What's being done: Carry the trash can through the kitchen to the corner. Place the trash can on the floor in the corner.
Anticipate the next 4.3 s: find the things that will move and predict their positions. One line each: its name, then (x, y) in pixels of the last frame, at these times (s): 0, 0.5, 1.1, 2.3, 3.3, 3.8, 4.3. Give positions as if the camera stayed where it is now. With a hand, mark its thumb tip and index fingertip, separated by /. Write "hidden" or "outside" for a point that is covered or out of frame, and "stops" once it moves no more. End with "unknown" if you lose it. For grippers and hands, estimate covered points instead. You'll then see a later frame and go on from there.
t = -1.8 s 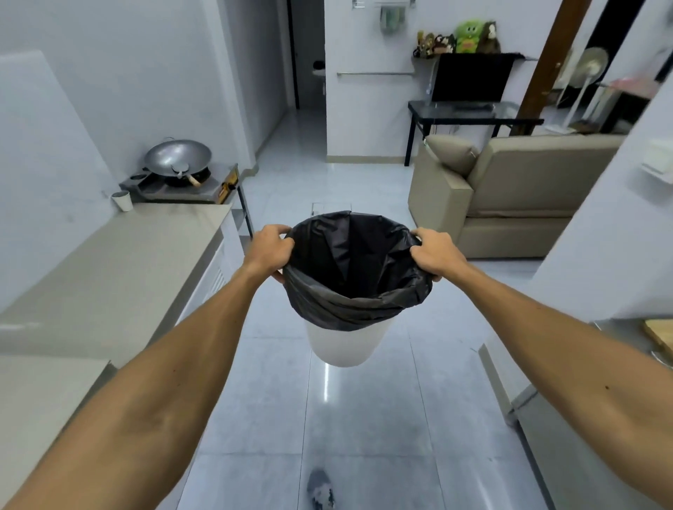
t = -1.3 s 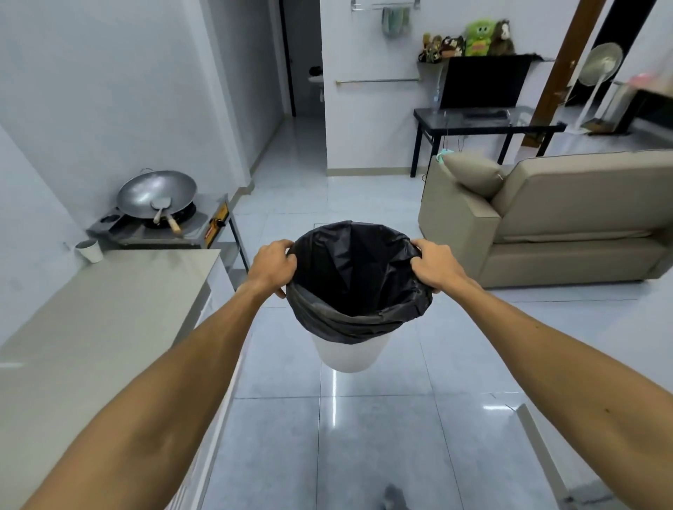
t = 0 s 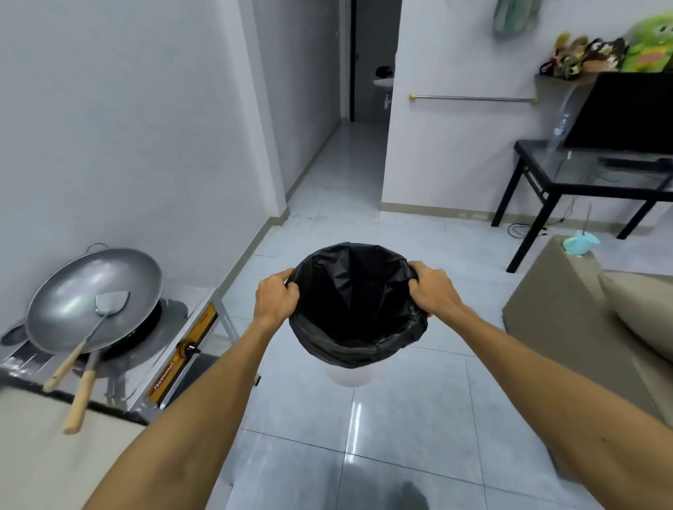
white trash can with black liner: (356, 310) (337, 238) (291, 212) (270, 283) (271, 314) (272, 314) (255, 311)
left hand: (287, 285)/(294, 272) (284, 235)/(287, 228) (254, 223)/(252, 217) (259, 295)/(250, 302) (257, 329)/(249, 331) (260, 331)/(258, 331) (245, 325)/(240, 328)
right hand: (418, 278)/(408, 267) (371, 206)/(362, 201) (308, 187)/(302, 185) (273, 265)/(271, 265) (273, 294)/(272, 295) (282, 294)/(275, 304) (265, 291)/(258, 301)

